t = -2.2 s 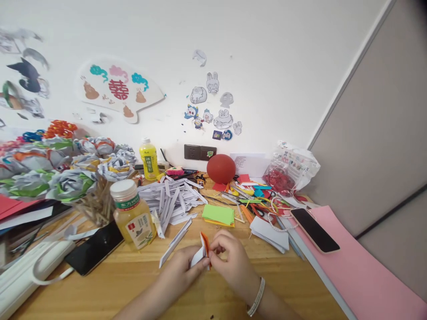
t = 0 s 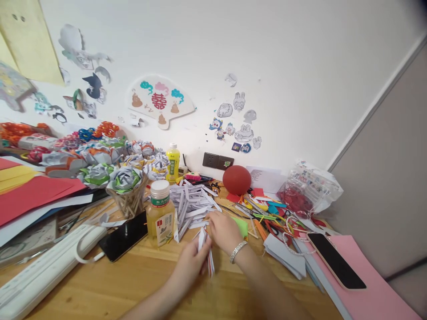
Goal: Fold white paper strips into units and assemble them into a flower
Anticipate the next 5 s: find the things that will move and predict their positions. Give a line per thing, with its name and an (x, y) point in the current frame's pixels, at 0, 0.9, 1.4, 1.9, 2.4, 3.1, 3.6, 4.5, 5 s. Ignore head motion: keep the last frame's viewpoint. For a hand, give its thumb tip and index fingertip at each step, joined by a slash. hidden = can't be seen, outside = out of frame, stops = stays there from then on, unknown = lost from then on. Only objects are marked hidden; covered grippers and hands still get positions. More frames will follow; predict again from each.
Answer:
bundle of folded white and orange paper strips: (205, 245) (211, 256) (203, 243) (202, 241) (202, 239) (199, 239) (197, 238) (202, 243) (195, 241)
folded white paper strip: hidden hidden (216, 209) (216, 222) (208, 242) hidden hidden hidden hidden
left hand: (215, 237)/(207, 253) (221, 248)/(214, 262) (212, 234)/(206, 251) (211, 234)/(206, 247) (213, 233)/(205, 249) (205, 226)/(201, 220) (206, 229)/(196, 226) (200, 230)/(207, 238) (189, 227)/(199, 246)
right hand: (211, 220)/(206, 220) (196, 208)/(196, 210) (211, 213)/(208, 209) (217, 222)/(215, 227) (212, 243)/(204, 230) (209, 263)/(202, 238) (206, 262)/(198, 239) (210, 255)/(203, 238) (206, 261)/(200, 240)

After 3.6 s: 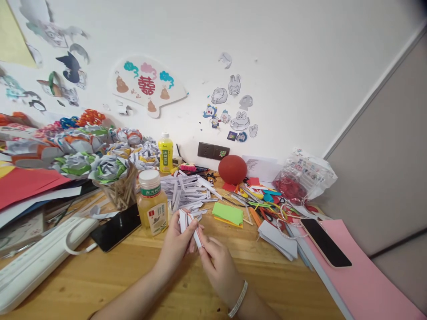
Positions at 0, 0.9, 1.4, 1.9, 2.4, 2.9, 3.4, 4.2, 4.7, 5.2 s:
bundle of folded white and orange paper strips: (190, 227) (195, 232) (188, 230) (189, 227) (189, 237) hidden hidden (190, 228) stops
folded orange paper strip: (256, 217) (256, 217) (256, 217) (256, 217) (256, 217) (256, 217) (255, 216) (255, 214) (252, 210) (206, 232)
left hand: (200, 218)/(190, 216) (192, 220)/(200, 227) (182, 217)/(192, 235) (195, 218)/(202, 221) (197, 219)/(190, 239) unknown
right hand: (200, 249)/(192, 228) (204, 243)/(197, 227) (200, 249)/(193, 229) (198, 248)/(194, 233) (191, 255)/(184, 245) (203, 254)/(191, 242) (252, 215)/(245, 208) (256, 219)/(260, 219) (257, 216)/(257, 217) (210, 244)/(207, 236)

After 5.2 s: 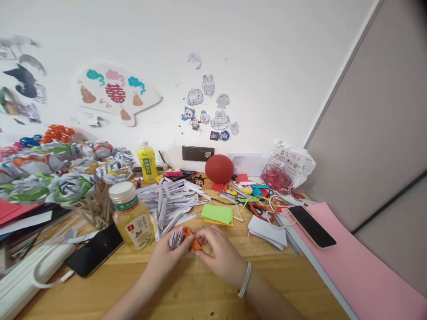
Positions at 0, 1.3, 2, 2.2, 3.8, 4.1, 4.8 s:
bundle of folded white and orange paper strips: (177, 238) (163, 231) (164, 231) (164, 230) (183, 241) (182, 240) hidden
folded orange paper strip: (192, 238) (193, 234) (188, 238) (188, 239) (195, 250) (198, 245) (197, 255)
folded white paper strip: (190, 236) (190, 236) (190, 236) (190, 236) (196, 237) (195, 242) (195, 248)
left hand: (194, 235)/(194, 236) (184, 224)/(185, 226) (186, 226)/(183, 227) (183, 226)/(182, 222) (196, 237)/(189, 246) (199, 238)/(198, 238) unknown
right hand: (199, 250)/(194, 242) (207, 238)/(202, 226) (204, 240)/(202, 244) (203, 242)/(201, 245) (198, 249)/(200, 257) (199, 244)/(203, 254) (201, 247)/(198, 249)

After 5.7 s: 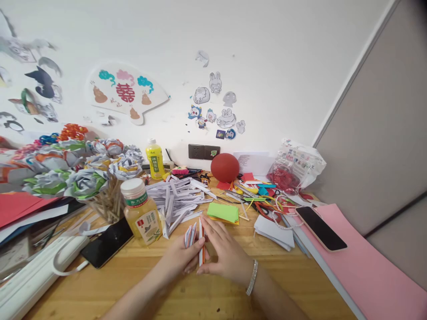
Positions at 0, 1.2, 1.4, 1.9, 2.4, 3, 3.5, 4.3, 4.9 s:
bundle of folded white and orange paper strips: (194, 238) (181, 222) (192, 231) (194, 235) (196, 242) (199, 252) (200, 251) (200, 243) (199, 248)
folded white paper strip: hidden (207, 226) (206, 229) (200, 239) hidden hidden hidden hidden hidden
folded white paper strip: hidden hidden hidden hidden hidden (177, 229) (178, 232) (208, 248) hidden
left hand: (210, 238)/(207, 256) (193, 221)/(195, 223) (203, 229)/(204, 230) (205, 232)/(203, 239) unknown
right hand: (194, 280)/(199, 219) (214, 232)/(205, 230) (211, 231)/(204, 217) (205, 238)/(195, 232) (209, 219)/(197, 210) (183, 228)/(179, 225) (182, 229)/(181, 227) (207, 229)/(201, 219) (205, 228)/(199, 217)

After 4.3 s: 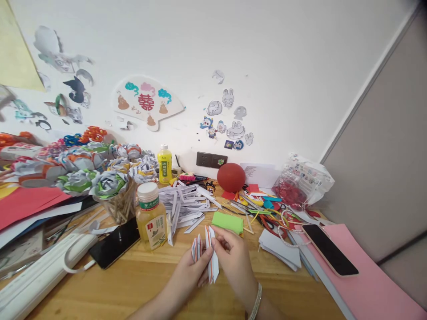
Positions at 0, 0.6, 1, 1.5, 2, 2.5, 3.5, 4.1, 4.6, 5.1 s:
bundle of folded white and orange paper strips: (206, 252) (205, 257) (208, 261) (204, 253) (203, 254) (211, 266) (213, 275) (210, 264) (211, 267) (205, 257)
left hand: (217, 247)/(214, 258) (219, 252)/(215, 267) (220, 257)/(220, 258) (214, 246)/(215, 263) (215, 247)/(215, 264) (224, 267)/(221, 273) (224, 278)/(225, 288) (227, 265)/(215, 276) (226, 269)/(222, 274) (217, 251)/(215, 259)
right hand: (213, 238)/(208, 227) (213, 237)/(206, 225) (215, 243)/(207, 231) (203, 304)/(209, 225) (201, 301)/(208, 224) (222, 237)/(216, 241) (225, 236)/(221, 250) (220, 240)/(216, 245) (222, 242)/(217, 249) (212, 276)/(211, 228)

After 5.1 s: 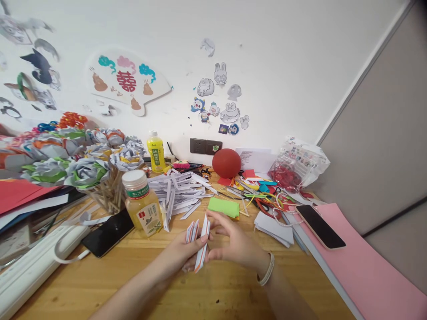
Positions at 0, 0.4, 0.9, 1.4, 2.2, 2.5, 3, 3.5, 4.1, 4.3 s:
bundle of folded white and orange paper strips: (199, 241) (199, 240) (199, 240) (198, 240) (202, 244) (202, 245) (203, 247) (202, 244) (198, 242) (202, 230)
left hand: (211, 235)/(211, 242) (211, 232)/(212, 239) (211, 233)/(211, 248) (212, 234)/(210, 240) (217, 239)/(210, 257) (216, 240)/(209, 265) (218, 243)/(215, 249) (205, 223)/(204, 237) (204, 227)/(208, 226) (209, 233)/(214, 231)
right hand: (206, 259)/(205, 213) (197, 276)/(202, 211) (198, 275)/(201, 212) (198, 276)/(203, 209) (213, 230)/(203, 217) (213, 231)/(203, 218) (210, 226)/(209, 226) (213, 224)/(215, 224) (205, 230)/(205, 234) (208, 230)/(208, 233)

